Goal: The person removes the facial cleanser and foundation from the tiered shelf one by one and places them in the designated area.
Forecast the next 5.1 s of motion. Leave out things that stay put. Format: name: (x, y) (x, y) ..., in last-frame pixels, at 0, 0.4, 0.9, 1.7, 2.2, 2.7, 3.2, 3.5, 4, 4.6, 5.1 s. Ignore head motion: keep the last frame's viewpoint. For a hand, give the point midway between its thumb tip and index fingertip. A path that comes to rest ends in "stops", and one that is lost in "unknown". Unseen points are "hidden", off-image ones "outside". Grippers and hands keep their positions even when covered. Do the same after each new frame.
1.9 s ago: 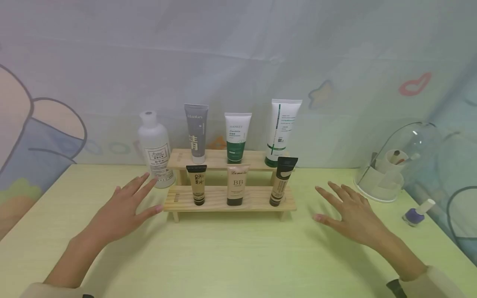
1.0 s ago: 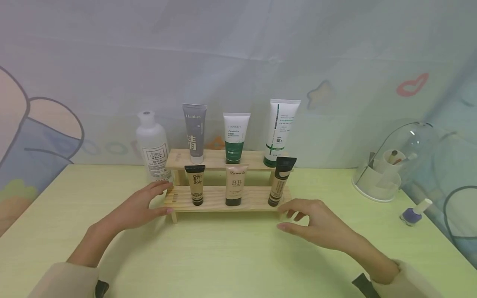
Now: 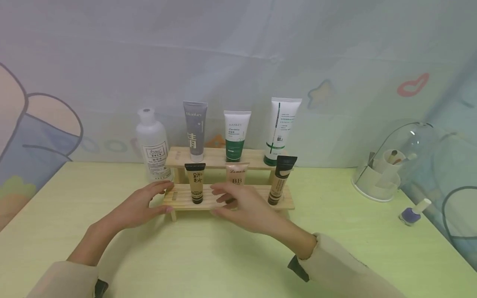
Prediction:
small tan foundation tube with black ends: (196, 183) (196, 183) (196, 183) (196, 189) (207, 202) (243, 213) (296, 212) (312, 199) (312, 191) (307, 190) (304, 185)
right hand: (212, 196) (203, 187) (199, 184) (198, 190) (210, 203) (241, 210) (291, 211) (307, 198) (306, 185) (302, 184) (300, 178)

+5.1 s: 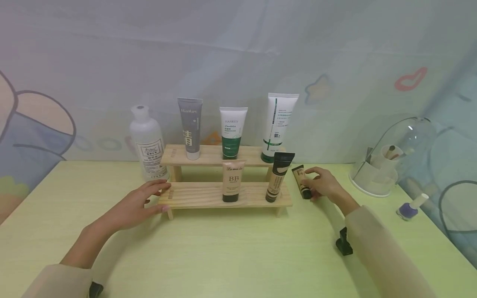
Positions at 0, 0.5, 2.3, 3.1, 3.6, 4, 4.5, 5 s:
right hand: (297, 175) (295, 171) (304, 188) (283, 202) (264, 205) (250, 201) (239, 192) (236, 182)

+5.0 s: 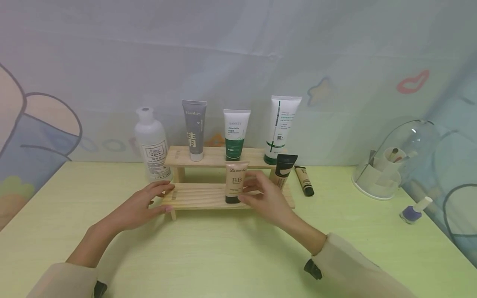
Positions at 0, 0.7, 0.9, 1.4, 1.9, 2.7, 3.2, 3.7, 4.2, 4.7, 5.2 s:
peach BB cream tube: (236, 183) (235, 183) (235, 184) (237, 188) (246, 201) (290, 202) (319, 192) (328, 185) (327, 183) (323, 184) (320, 184)
right hand: (239, 184) (236, 180) (236, 180) (238, 185) (246, 196) (287, 198) (313, 189) (324, 179) (323, 176) (317, 177) (316, 179)

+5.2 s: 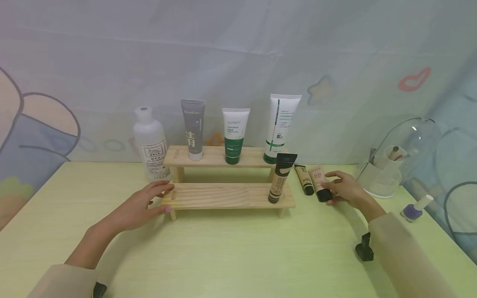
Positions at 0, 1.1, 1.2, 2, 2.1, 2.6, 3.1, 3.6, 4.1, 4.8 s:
right hand: (316, 178) (314, 179) (314, 179) (318, 178) (319, 178) (311, 180) (296, 183) (285, 187) (278, 182) (277, 178)

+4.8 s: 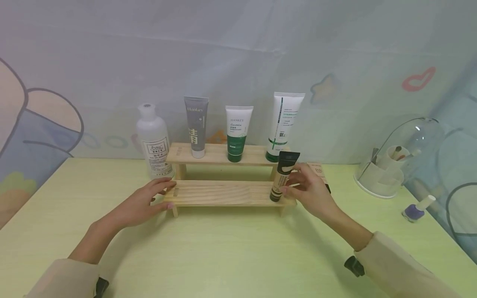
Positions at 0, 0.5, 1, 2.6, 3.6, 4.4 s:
slim black and beige foundation tube: (282, 176) (284, 177) (295, 178) (343, 176) (336, 184) (332, 182)
right hand: (279, 177) (280, 178) (290, 178) (336, 174) (329, 179) (326, 177)

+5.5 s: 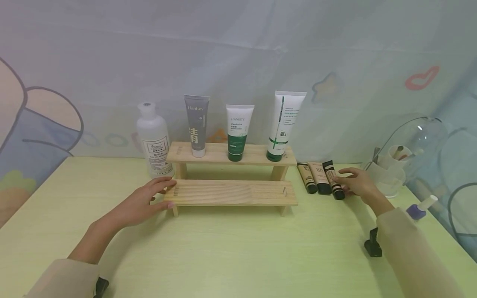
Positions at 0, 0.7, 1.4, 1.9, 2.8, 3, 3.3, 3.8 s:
right hand: (328, 173) (330, 172) (301, 175) (283, 178) (248, 177) (239, 174) (225, 169) (208, 155)

